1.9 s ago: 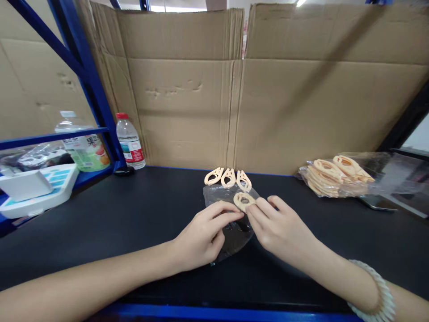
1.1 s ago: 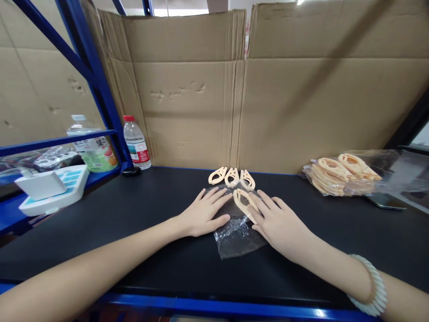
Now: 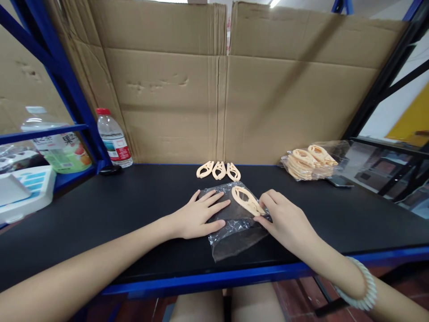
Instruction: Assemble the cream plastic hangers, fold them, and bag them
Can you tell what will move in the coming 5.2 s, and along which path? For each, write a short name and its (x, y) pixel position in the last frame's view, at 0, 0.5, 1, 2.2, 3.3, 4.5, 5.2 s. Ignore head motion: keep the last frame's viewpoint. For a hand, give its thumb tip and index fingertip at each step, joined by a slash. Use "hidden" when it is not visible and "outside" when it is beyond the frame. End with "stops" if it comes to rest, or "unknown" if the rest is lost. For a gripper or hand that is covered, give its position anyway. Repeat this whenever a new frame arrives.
clear plastic bag: (233, 224) (235, 215) (235, 218) (230, 217) (227, 215) (228, 205) (231, 209)
cream folding hanger: (247, 202) (237, 193) stops
cream folding hanger: (233, 172) (233, 172) hidden (250, 213) (249, 216) (212, 198) (209, 193)
left hand: (225, 224)/(231, 203) (222, 215)/(229, 203) (224, 243)/(224, 233) (223, 223)/(243, 218) (219, 226)/(242, 211) (219, 229)/(244, 216) (215, 221)/(224, 221)
right hand: (259, 214)/(261, 212) (247, 167)/(239, 169) unknown

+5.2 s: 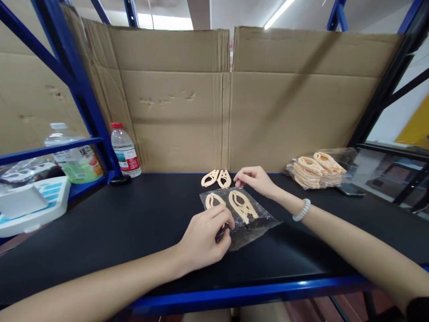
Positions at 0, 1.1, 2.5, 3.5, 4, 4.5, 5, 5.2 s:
clear plastic bag: (239, 218) (240, 220) (235, 216) (230, 212) (236, 215) (230, 215) (234, 215) (236, 214)
cream folding hanger: (225, 179) (268, 186) (256, 211) (240, 200) (236, 201) stops
cream folding hanger: (210, 178) (210, 178) (210, 178) (210, 178) (210, 178) (209, 179) (230, 165) (252, 188)
left hand: (223, 230)/(232, 231) (228, 231)/(235, 236) (220, 235)/(247, 234) (220, 236)/(248, 241) (218, 230)/(231, 225) (216, 229)/(224, 226) (218, 222)/(224, 221) (218, 216)/(222, 213)
right hand: (237, 176)/(232, 181) (280, 185)/(273, 185) (278, 211)/(272, 216) (250, 217)/(245, 216) (231, 189)/(229, 188) (217, 178)/(207, 176) (238, 166)/(233, 167) (264, 190)/(258, 188)

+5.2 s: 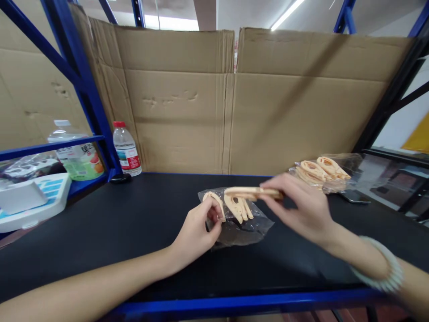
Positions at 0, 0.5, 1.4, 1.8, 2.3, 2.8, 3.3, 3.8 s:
clear plastic bag: (236, 218) (234, 209) (228, 209) (227, 208) (226, 208) (228, 203) (246, 206) (247, 208)
cream folding hanger: (245, 207) (245, 207) (246, 202) (244, 199) (244, 196) (248, 191) hidden hidden
cream folding hanger: (214, 202) (215, 202) (217, 202) (217, 202) (217, 200) (221, 197) hidden hidden
cream folding hanger: (236, 207) (236, 207) (235, 203) (233, 203) (234, 202) (237, 198) (242, 195) (239, 207)
cream folding hanger: (253, 193) (221, 206) (212, 200) (211, 200) (212, 198) (216, 196) (241, 203) (262, 209)
left hand: (218, 219)/(222, 218) (219, 214)/(219, 212) (210, 226)/(210, 225) (207, 213)/(206, 216) (207, 218)/(212, 216) (205, 215)/(218, 218) (275, 229)/(276, 224) (261, 194)/(261, 186)
right hand: (266, 196)/(259, 193) (235, 228)/(230, 226) (266, 225)/(258, 215) (253, 206)/(255, 210) (254, 208)/(255, 206) (255, 203)/(258, 214) (235, 181)/(253, 191) (228, 174)/(231, 177)

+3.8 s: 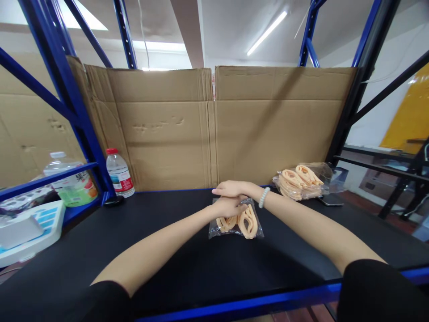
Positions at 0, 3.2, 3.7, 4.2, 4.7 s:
clear plastic bag: (236, 220) (266, 193) (266, 193) (266, 193) (262, 194)
cream folding hanger: (227, 221) (261, 191) stops
cream folding hanger: (247, 221) (277, 192) (277, 192) (277, 192) hidden

